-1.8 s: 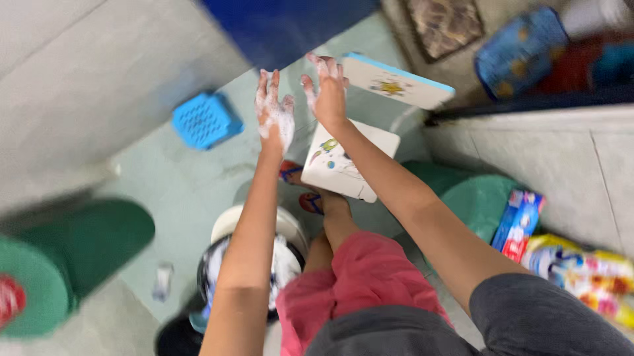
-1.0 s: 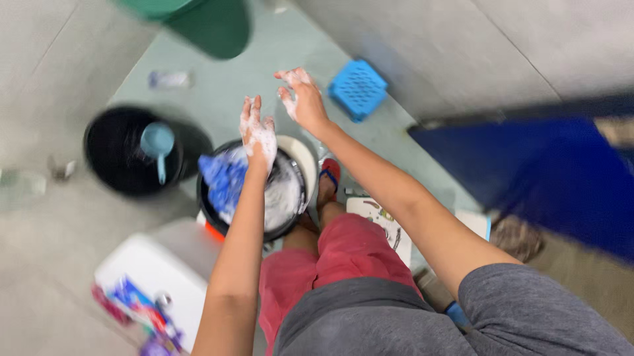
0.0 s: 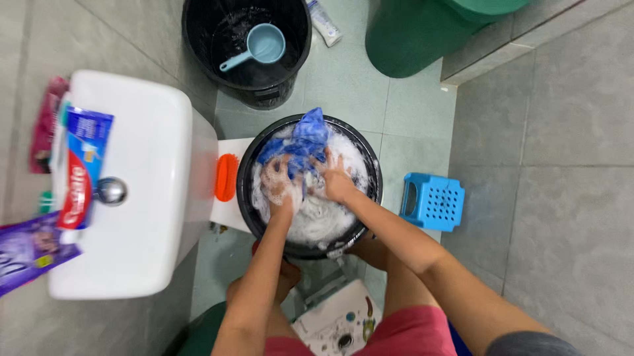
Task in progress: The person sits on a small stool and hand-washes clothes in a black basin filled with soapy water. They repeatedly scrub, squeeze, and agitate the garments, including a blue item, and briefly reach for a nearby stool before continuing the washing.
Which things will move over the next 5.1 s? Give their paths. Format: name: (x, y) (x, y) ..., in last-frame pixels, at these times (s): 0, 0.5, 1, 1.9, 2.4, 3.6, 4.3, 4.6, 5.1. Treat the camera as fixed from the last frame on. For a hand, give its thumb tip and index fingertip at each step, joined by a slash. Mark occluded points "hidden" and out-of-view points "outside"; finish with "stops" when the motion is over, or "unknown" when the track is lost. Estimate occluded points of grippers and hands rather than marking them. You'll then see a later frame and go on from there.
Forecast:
blue garment: (299, 143) (312, 173) (312, 195) (296, 191) (296, 191) (315, 192) (302, 192) (295, 197) (295, 210)
white garment: (317, 213) (317, 213) (314, 209) (307, 201) (309, 213) (266, 257) stops
left hand: (299, 179)/(287, 159) (309, 180)/(291, 159) (309, 190)/(289, 166) (294, 194)/(291, 189) (289, 190)/(287, 188) (310, 196)/(303, 192) (300, 193)/(307, 191) (298, 197)/(304, 195) (303, 218)/(311, 216)
right hand: (310, 195)/(310, 160) (315, 188)/(317, 161) (314, 206)/(315, 182) (323, 216)/(325, 199) (321, 200)/(320, 190) (358, 169)/(347, 167) (292, 216)/(297, 212) (289, 215)/(294, 213) (310, 195)/(313, 191)

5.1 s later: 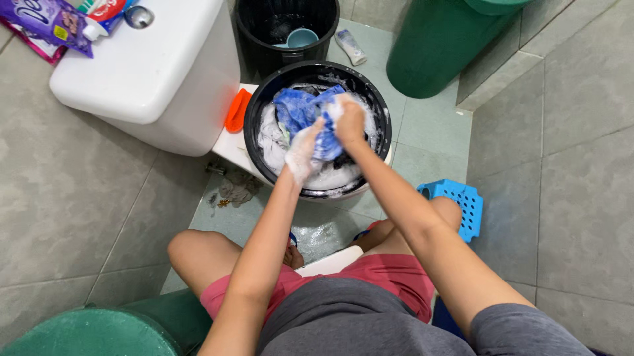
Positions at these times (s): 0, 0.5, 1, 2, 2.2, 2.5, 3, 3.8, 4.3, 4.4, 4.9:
blue garment: (312, 119) (309, 110) (306, 110) (315, 124) (320, 111) (320, 114) (325, 114) (322, 110) (326, 108) (316, 121) (321, 118)
left hand: (319, 123)/(327, 127) (289, 86)/(293, 87) (316, 111)/(321, 115) (314, 110)/(314, 117) (309, 107)/(317, 107) (308, 118)/(311, 117) (304, 106)/(310, 104) (299, 101)/(301, 112) (302, 112)/(305, 112) (306, 112)/(308, 114) (315, 98)/(326, 106)
right hand: (329, 104)/(332, 105) (327, 105)/(335, 111) (309, 91)/(313, 99) (325, 90)/(337, 100) (293, 129)/(304, 131) (305, 116)/(309, 106) (292, 120)/(296, 108) (290, 121)/(291, 122) (294, 115)/(295, 107) (305, 95)/(307, 97) (323, 76)/(332, 89)

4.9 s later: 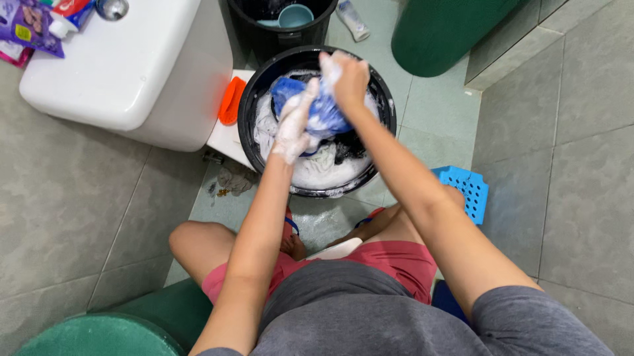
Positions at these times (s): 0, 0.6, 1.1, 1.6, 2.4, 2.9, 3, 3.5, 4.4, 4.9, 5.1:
blue garment: (319, 107) (304, 86) (325, 108) (324, 97) (333, 116) (318, 121) (318, 110) (309, 96) (334, 114) (342, 106) (340, 108)
left hand: (312, 86)/(325, 94) (283, 59)/(289, 54) (311, 85)/(317, 83) (270, 70)/(284, 66) (298, 80)/(315, 84) (291, 69)/(297, 75) (284, 62)/(288, 67) (272, 52)/(277, 55) (310, 85)/(315, 90) (307, 82)/(315, 91) (306, 81)/(313, 89)
right hand: (321, 60)/(331, 74) (313, 101)/(321, 87) (313, 87)/(322, 89) (369, 45)/(379, 56) (303, 100)/(314, 79) (338, 82)/(333, 76) (348, 74)/(351, 69) (316, 101)/(320, 98) (305, 68)/(309, 72) (294, 100)/(299, 94) (311, 88)/(313, 87)

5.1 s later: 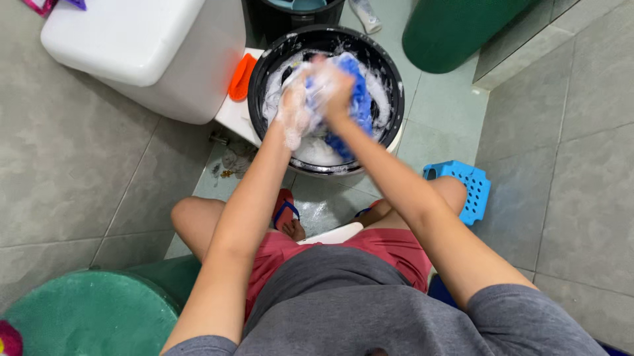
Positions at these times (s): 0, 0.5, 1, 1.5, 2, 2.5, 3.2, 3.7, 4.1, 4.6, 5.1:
blue garment: (345, 99) (321, 94) (339, 106) (339, 105) (331, 104) (324, 97) (333, 113) (335, 113) (304, 105) (309, 101) (336, 125)
left hand: (312, 70)/(319, 78) (305, 58)/(308, 57) (309, 71)/(330, 76) (310, 79)/(325, 81) (313, 68)/(316, 74) (300, 62)/(309, 68) (310, 74)/(325, 83) (319, 79)/(334, 89) (266, 50)/(268, 55) (266, 62)/(272, 57) (303, 86)/(320, 91)
right hand: (317, 76)/(320, 76) (325, 59)/(327, 58) (308, 55)/(311, 66) (315, 71)/(318, 67) (341, 50)/(348, 50) (319, 62)/(329, 77) (316, 59)/(319, 68) (327, 35)/(338, 54) (316, 103)/(322, 100) (305, 105)/(311, 92) (293, 79)/(310, 85)

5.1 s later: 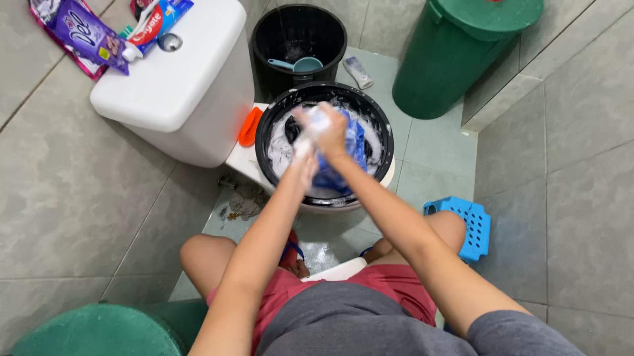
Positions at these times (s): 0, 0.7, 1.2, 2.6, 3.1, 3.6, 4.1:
blue garment: (339, 153) (338, 145) (315, 127) (313, 132) (316, 134) (318, 99) (316, 120)
white garment: hidden hidden hidden (326, 165) (329, 156) (329, 92) (333, 160)
black garment: (293, 129) (293, 129) (293, 129) (293, 129) (293, 129) (327, 130) (319, 115)
left hand: (308, 120)/(323, 124) (334, 140)/(340, 137) (287, 88)/(294, 89) (319, 179)/(311, 181) (319, 172)/(310, 174) (314, 92)/(306, 95) (328, 157)/(313, 160)
right hand: (299, 113)/(314, 118) (316, 79)/(337, 79) (311, 117)/(315, 109) (349, 177)/(341, 146) (346, 158)/(348, 142) (357, 94)/(363, 99) (339, 160)/(341, 125)

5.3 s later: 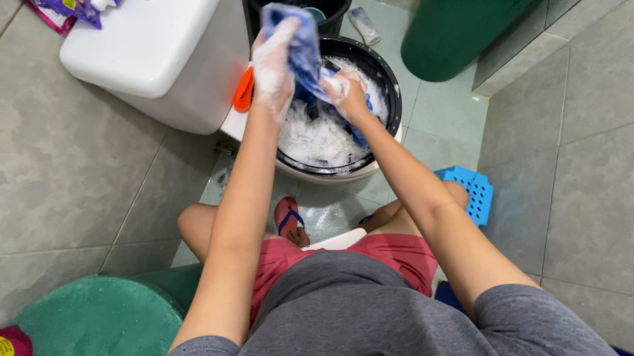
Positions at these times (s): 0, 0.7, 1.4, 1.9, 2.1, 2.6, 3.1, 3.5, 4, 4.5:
blue garment: (309, 67) (340, 115) (316, 100) (336, 108) (340, 112) (330, 128) (337, 116) stops
left hand: (290, 26)/(292, 21) (301, 83)/(314, 85) (298, 74)/(298, 71) (307, 90)/(318, 93) (301, 92)/(313, 93) (330, 98)/(333, 97) (304, 107)/(315, 109) (298, 107)/(309, 111) (321, 101)/(327, 103) (278, 88)/(294, 90)
right hand: (322, 78)/(328, 71) (302, 103)/(328, 92) (322, 83)/(320, 89) (306, 91)/(313, 82) (293, 119)/(299, 108) (312, 75)/(300, 78) (286, 126)/(299, 105) (295, 128)/(299, 111) (313, 44)/(325, 60) (288, 106)/(288, 95)

